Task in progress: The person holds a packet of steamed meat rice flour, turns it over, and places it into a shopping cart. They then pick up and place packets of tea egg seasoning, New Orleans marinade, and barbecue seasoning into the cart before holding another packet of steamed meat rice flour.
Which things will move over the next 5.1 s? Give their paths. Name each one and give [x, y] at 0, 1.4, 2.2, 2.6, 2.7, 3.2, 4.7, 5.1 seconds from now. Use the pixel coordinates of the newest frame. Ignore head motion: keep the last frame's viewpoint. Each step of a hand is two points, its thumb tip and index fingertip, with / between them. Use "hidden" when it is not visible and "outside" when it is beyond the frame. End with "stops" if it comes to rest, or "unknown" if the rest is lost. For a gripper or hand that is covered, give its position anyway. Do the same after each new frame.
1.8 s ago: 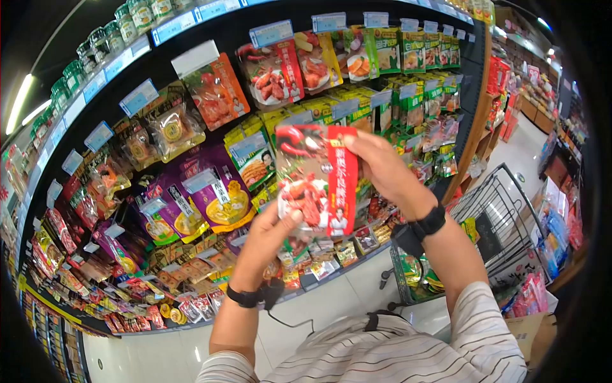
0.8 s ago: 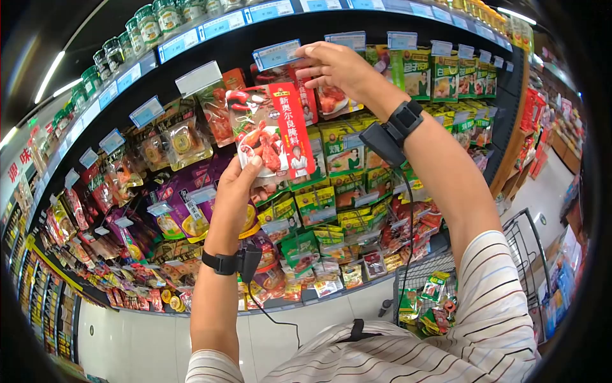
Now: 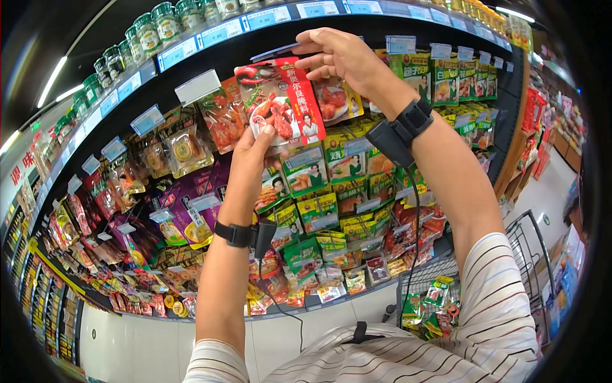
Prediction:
red New Orleans marinade packet: [280, 103] [288, 106] [298, 128] stops
left hand: [270, 127]/[278, 123] [278, 128]/[280, 129] [332, 316]/[334, 316] [356, 326]/[356, 328] [359, 324]/[358, 326] [401, 322]/[397, 325] [404, 325]/[398, 331] [398, 325]/[393, 329]
right hand: [314, 34]/[299, 40] [311, 59]/[301, 62] [392, 291]/[383, 293] [412, 313]/[404, 315] [428, 305]/[420, 306] [499, 263]/[492, 264] [453, 282]/[453, 283] [442, 297]/[442, 298]

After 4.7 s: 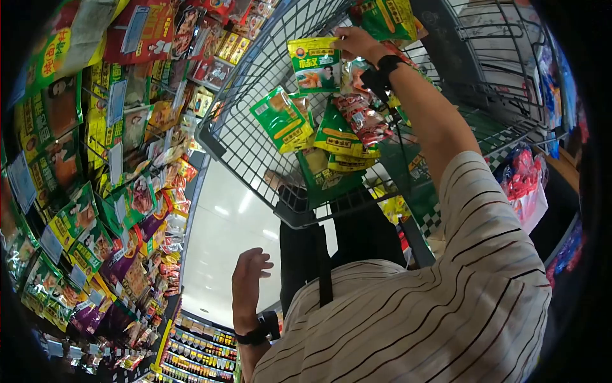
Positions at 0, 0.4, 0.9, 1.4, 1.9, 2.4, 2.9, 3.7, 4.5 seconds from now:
green and yellow pepper salt packet: [315, 65] [330, 66] [321, 81] stops
green and yellow barbecue seasoning packet: [281, 119] [281, 119] [281, 119] [273, 129] [233, 234] [150, 306] [141, 332] [149, 331] [148, 331]
left hand: [257, 256]/[261, 251] [249, 261]/[252, 254] [236, 265]/[242, 259] [231, 266]/[237, 259] [213, 271]/[183, 252] [154, 327]/[150, 311] [151, 348]/[143, 332] [162, 343]/[157, 328] [161, 341]/[158, 329]
right hand: [332, 43]/[335, 41] [321, 94]/[323, 92] [302, 125]/[310, 126] [290, 121]/[298, 124] [259, 230]/[262, 225] [178, 349]/[184, 334] [167, 355]/[172, 347] [169, 354]/[161, 341] [165, 354]/[160, 342]

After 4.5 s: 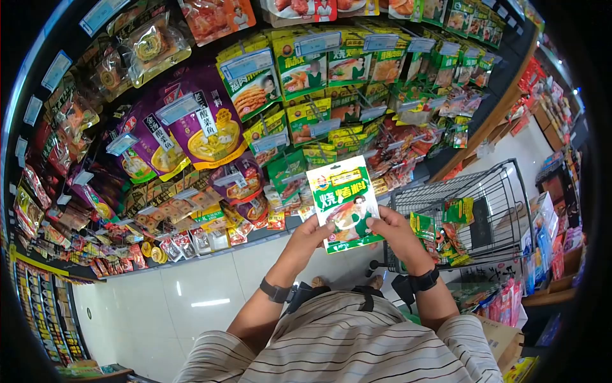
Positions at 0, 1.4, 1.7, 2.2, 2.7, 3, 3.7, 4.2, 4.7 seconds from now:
green and yellow barbecue seasoning packet: [345, 204] [343, 189] [360, 165] [317, 135] [334, 134] [339, 132] [333, 136] [335, 134] [338, 132]
left hand: [333, 223]/[337, 217] [343, 207]/[341, 196] [362, 183]/[357, 169] [339, 134]/[356, 139] [354, 141]/[374, 157] [348, 145]/[373, 159] [335, 147]/[362, 158] [337, 144]/[362, 157] [341, 143]/[366, 157]

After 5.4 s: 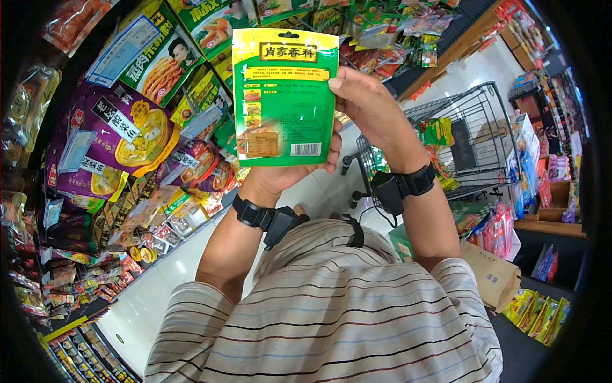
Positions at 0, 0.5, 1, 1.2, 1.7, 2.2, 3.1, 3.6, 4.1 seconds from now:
green and yellow barbecue seasoning packet: [285, 98] [273, 99] [294, 64] [288, 54] [301, 10] [311, 1] outside stops
left hand: [295, 111]/[337, 122] [282, 113]/[326, 125] [254, 71]/[276, 66] [255, 62]/[262, 60] [273, 18]/[271, 17] [285, 9]/[283, 11] [286, 28]/[269, 18] [328, 75]/[320, 61] [374, 155]/[372, 152]
right hand: [334, 79]/[323, 89] [322, 83]/[316, 93] outside outside outside outside [357, 42]/[351, 39] [418, 115]/[412, 113] [450, 150]/[444, 150]

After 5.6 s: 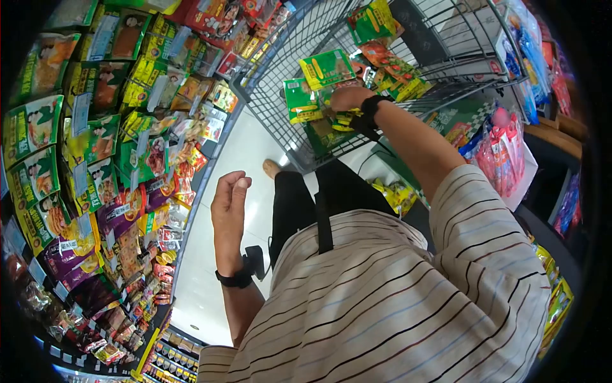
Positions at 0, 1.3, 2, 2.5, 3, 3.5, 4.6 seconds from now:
steamed meat rice flour packet: [335, 102] [132, 226] [119, 243] [124, 255] [130, 263] [134, 270] [140, 280]
left hand: [243, 179]/[244, 175] [117, 247]/[119, 224] [132, 264]/[132, 246] [134, 275]/[130, 256] [139, 279]/[134, 262] [140, 282]/[140, 267] [132, 287]/[135, 272]
right hand: [335, 111]/[338, 109] [142, 233]/[148, 225] [131, 269]/[127, 252] [140, 277]/[135, 262] [147, 287]/[137, 270] [149, 296]/[136, 277] [166, 334]/[146, 321]

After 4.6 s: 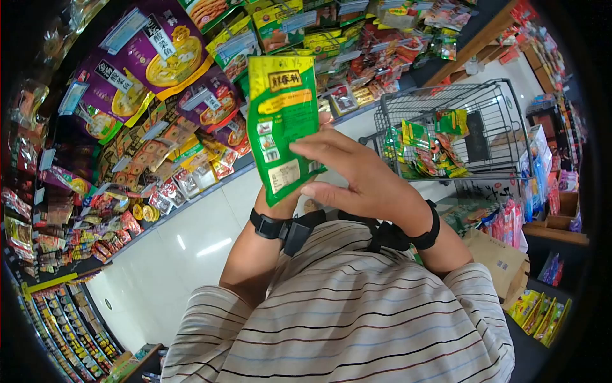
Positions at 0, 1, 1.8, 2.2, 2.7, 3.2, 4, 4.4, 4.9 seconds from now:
steamed meat rice flour packet: [284, 126] [269, 121] [289, 119] [309, 127] [317, 130] [299, 128] [338, 137] [361, 132] [377, 131]
left hand: [276, 118]/[309, 108] [277, 115]/[317, 104] [292, 117]/[324, 110] [309, 125]/[326, 130] [292, 135]/[297, 135] [282, 146]/[284, 135] [322, 152]/[323, 146] [348, 142]/[348, 141] [368, 140]/[366, 139]
right hand: [312, 191]/[300, 148] [306, 190]/[293, 168] [311, 177]/[303, 148] [320, 163]/[317, 129] [341, 133]/[331, 131] [325, 127]/[316, 127] [356, 129]/[343, 127] [378, 122]/[365, 123] [390, 122]/[380, 122]

